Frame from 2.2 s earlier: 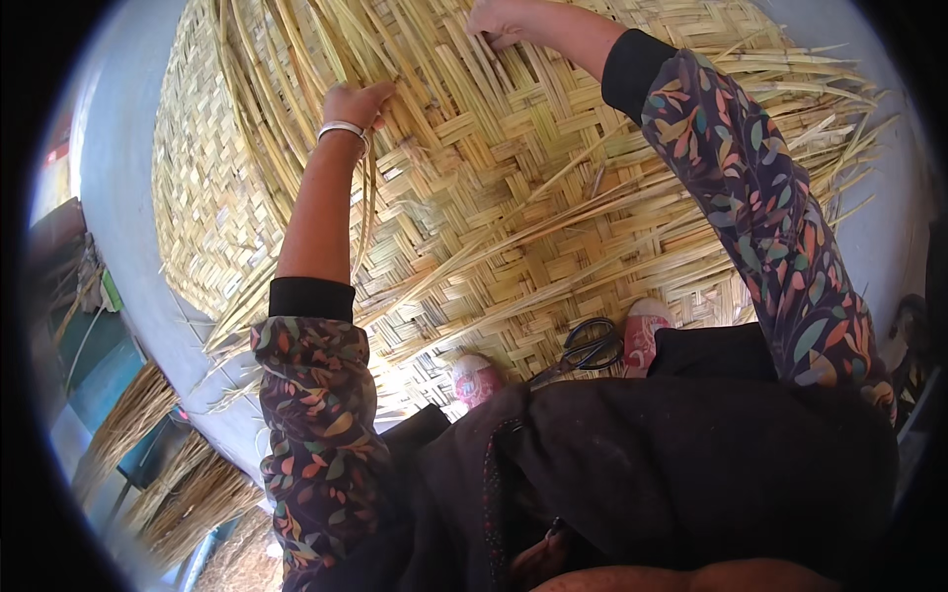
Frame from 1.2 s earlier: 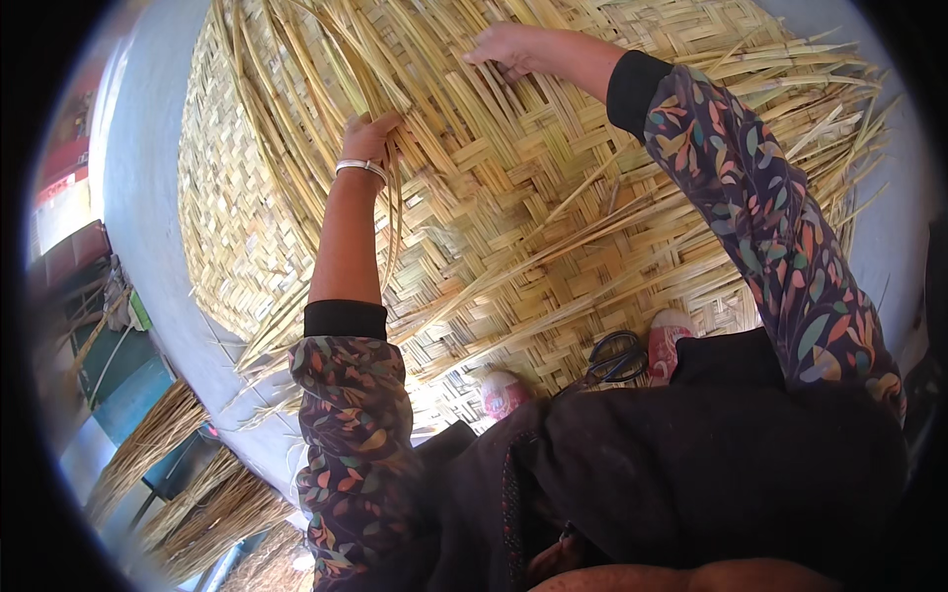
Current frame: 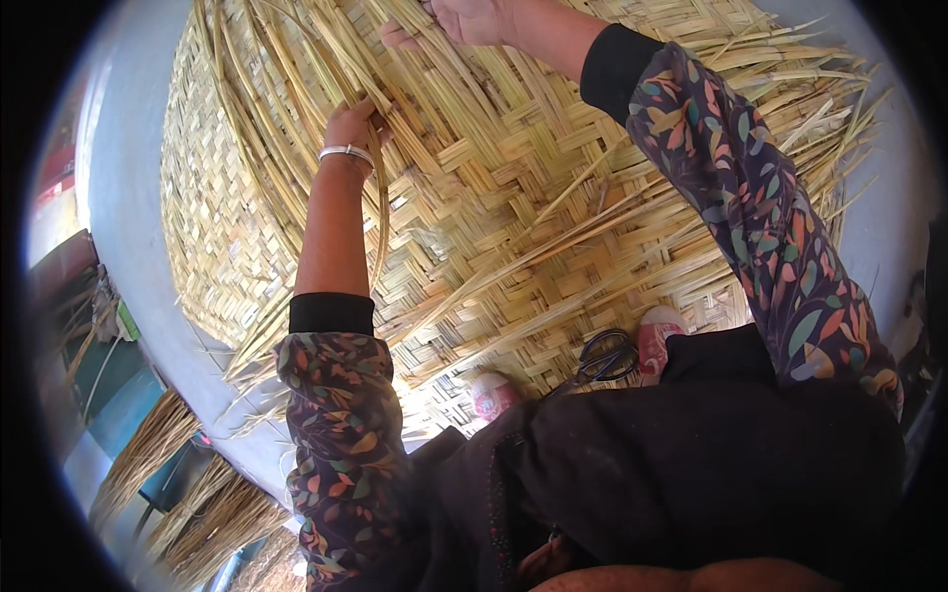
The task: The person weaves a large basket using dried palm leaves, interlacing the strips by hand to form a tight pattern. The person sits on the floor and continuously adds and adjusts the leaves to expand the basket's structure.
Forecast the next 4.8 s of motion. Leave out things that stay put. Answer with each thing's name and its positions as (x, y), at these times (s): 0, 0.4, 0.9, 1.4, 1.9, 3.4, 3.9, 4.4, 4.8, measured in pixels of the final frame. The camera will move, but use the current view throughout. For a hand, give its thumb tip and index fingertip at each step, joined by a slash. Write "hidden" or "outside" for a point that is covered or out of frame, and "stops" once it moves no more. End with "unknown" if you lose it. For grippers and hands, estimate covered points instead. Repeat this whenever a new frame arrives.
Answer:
long dried palm leaf strip: (384, 207) (380, 211) (376, 187) (374, 179) (384, 69) (447, 36) (541, 5) (479, 56) (507, 96)
long dried palm leaf strip: (379, 237) (373, 241) (363, 221) (367, 227) (370, 228) hidden hidden hidden hidden
left hand: (369, 94)/(378, 90) (356, 72)/(376, 71) (406, 109)/(420, 86) (389, 87)/(398, 75) (420, 125)/(434, 103) (326, 118)/(320, 118) (349, 148)/(345, 162) (349, 157)/(342, 153) (396, 176)/(382, 178)
right hand: outside/(382, 10) (375, 6)/(365, 40) (346, 24)/(369, 37) (344, 29)/(343, 56) outside/(327, 2) (465, 23)/(474, 12) (476, 52)/(483, 46) (502, 62)/(500, 56) (523, 95)/(526, 88)

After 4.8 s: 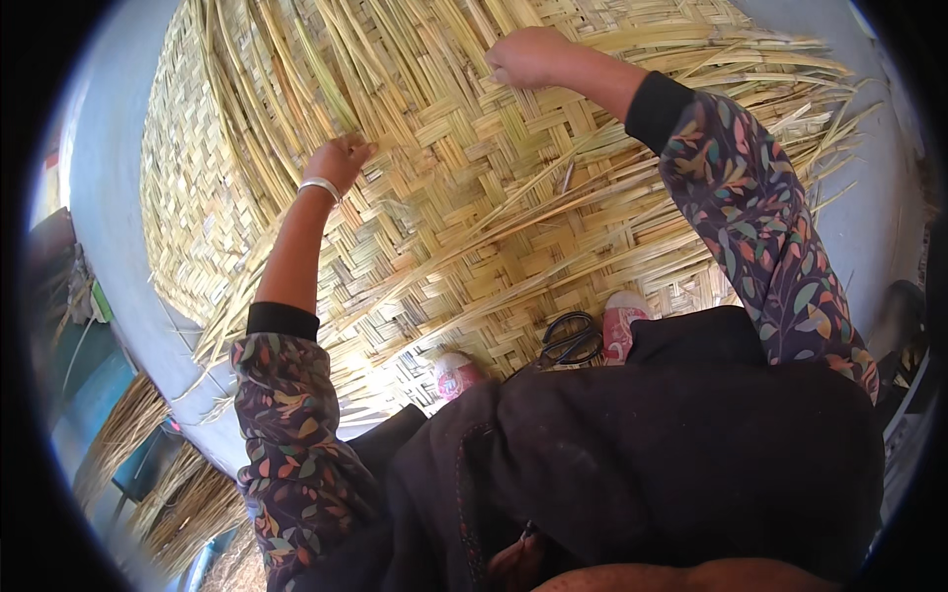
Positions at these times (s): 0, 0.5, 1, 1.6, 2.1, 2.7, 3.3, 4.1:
long dried palm leaf strip: (489, 77) (502, 59) (517, 58) (531, 61) (516, 60) (515, 57) (624, 58) (624, 58)
long dried palm leaf strip: hidden (265, 250) (265, 250) (265, 250) (265, 250) (265, 250) (265, 250) (453, 123)
left hand: (374, 147)/(361, 149) (396, 81)/(372, 81) (391, 82)/(360, 68) (392, 89)/(377, 89) (394, 82)/(377, 78) (394, 126)/(373, 114) (414, 118)/(381, 99) (526, 57)/(500, 64)
right hand: (504, 76)/(508, 71) (422, 94)/(414, 89) (405, 99)/(400, 92) (410, 101)/(412, 98) (413, 102)/(423, 104) (415, 89)/(413, 94) (595, 54)/(583, 60) outside

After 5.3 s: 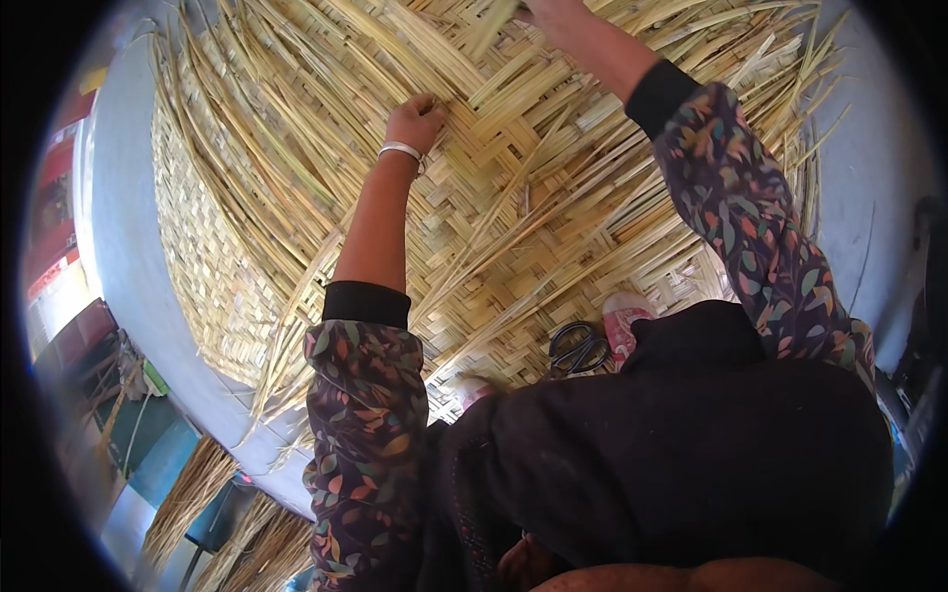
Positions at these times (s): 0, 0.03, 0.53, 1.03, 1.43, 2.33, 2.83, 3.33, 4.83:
long dried palm leaf strip: (341, 229) (342, 231) (346, 226) (344, 226) (338, 229) (342, 226) (334, 231) (304, 281) (285, 304)
left hand: (442, 111)/(435, 102) (442, 110)/(435, 101) (455, 129)/(429, 112) (463, 142)/(438, 121) (470, 137)/(430, 119) (477, 100)/(418, 107) (458, 102)/(402, 102) (192, 214)/(182, 210) (262, 338)/(265, 333)
right hand: outside outside (544, 20)/(538, 17) (554, 31)/(543, 19) (527, 108)/(519, 99) (535, 125)/(511, 125) (523, 131)/(509, 134) (459, 150)/(438, 137) (532, 156)/(490, 108)

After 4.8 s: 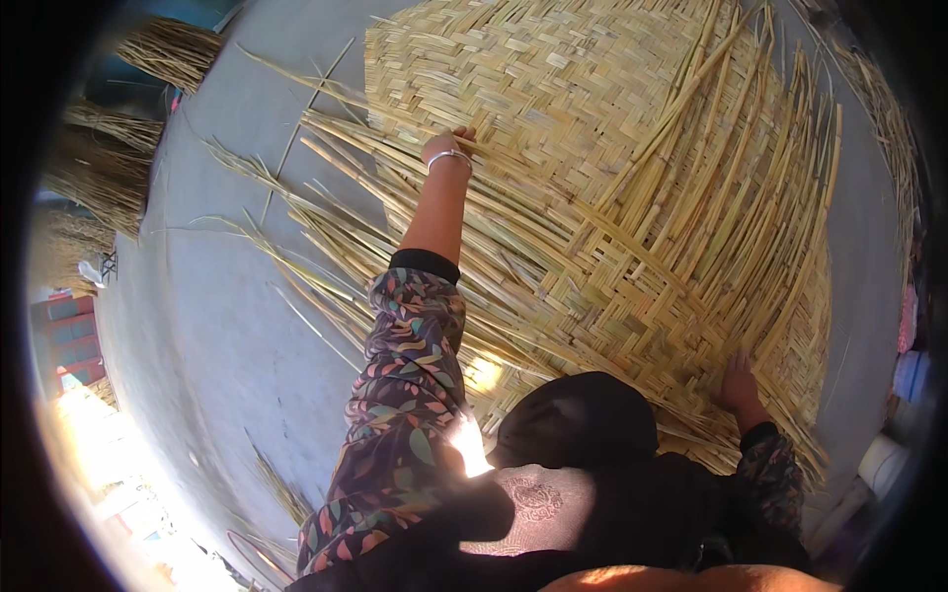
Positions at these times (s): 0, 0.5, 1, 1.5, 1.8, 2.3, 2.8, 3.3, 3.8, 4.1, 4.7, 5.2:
long dried palm leaf strip: (511, 166) (464, 143) (377, 121) (208, 181) hidden (878, 250) (860, 287) (662, 299) (612, 233) (591, 216) (679, 222) (710, 241)
left hand: (450, 132)/(454, 133) (330, 84)/(341, 83) (167, 69)/(179, 57) unknown
right hand: (715, 392)/(736, 354) (711, 395)/(737, 362) (709, 384)/(733, 365) (759, 267)/(766, 252) unknown

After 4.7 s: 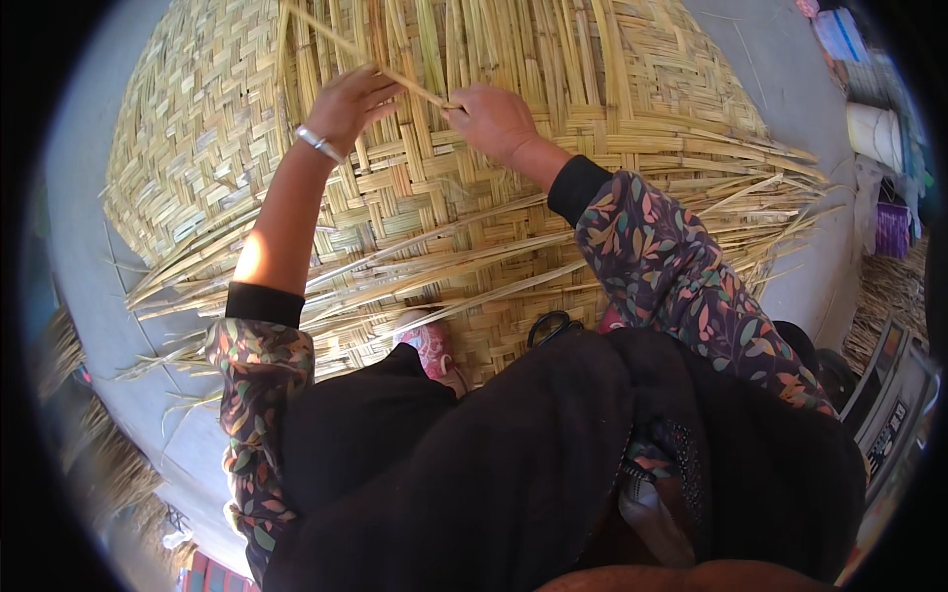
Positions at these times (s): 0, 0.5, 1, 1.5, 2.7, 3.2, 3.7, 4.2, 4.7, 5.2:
long dried palm leaf strip: (378, 68) (431, 48) (447, 51) (452, 54) (330, 108) (273, 163) (274, 172) (280, 145) (376, 69) (362, 111)
left hand: (378, 85)/(384, 71) (394, 59)/(385, 44) (430, 66)/(414, 62) (432, 64)/(426, 72) (276, 96)/(286, 88) (275, 159)/(276, 154) (284, 166)/(285, 160) (273, 146)/(285, 134) (389, 103)/(377, 94) (356, 104)/(365, 83)
right hand: (446, 114)/(458, 111) (459, 107)/(472, 113) (464, 110)/(478, 115) (459, 110)/(464, 106) (459, 119)/(458, 112) (465, 114)/(459, 105) (486, 133)/(472, 125) (388, 138)/(399, 129) (398, 122)/(412, 118) (395, 132)/(396, 118)

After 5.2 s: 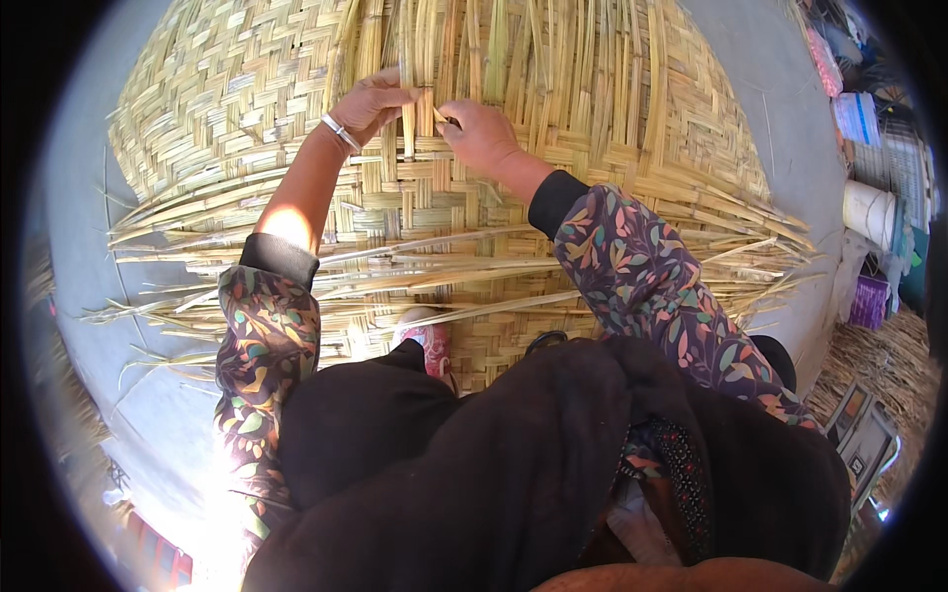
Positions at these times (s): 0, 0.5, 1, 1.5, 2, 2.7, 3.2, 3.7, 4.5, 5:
long dried palm leaf strip: (415, 96) (320, 113) (284, 146) (282, 145) (314, 80) (365, 59) (382, 63) (383, 62) (307, 91) (243, 146)
left hand: (413, 88)/(424, 69) (312, 102)/(318, 99) (314, 136)/(311, 135) (304, 137)/(310, 129) (339, 104)/(330, 98) (333, 77)/(335, 58) (347, 72)/(353, 71) (360, 88)/(353, 81) (288, 79)/(306, 79) (208, 140)/(211, 142)
right hand: (442, 126)/(444, 112) (440, 124)/(445, 116) (452, 129)/(454, 124) (375, 136)/(383, 125) (375, 122)/(387, 120) (382, 119)/(399, 126) (386, 119)/(402, 124) (386, 114)/(402, 122) (383, 126)/(380, 112) (382, 132)/(383, 120)

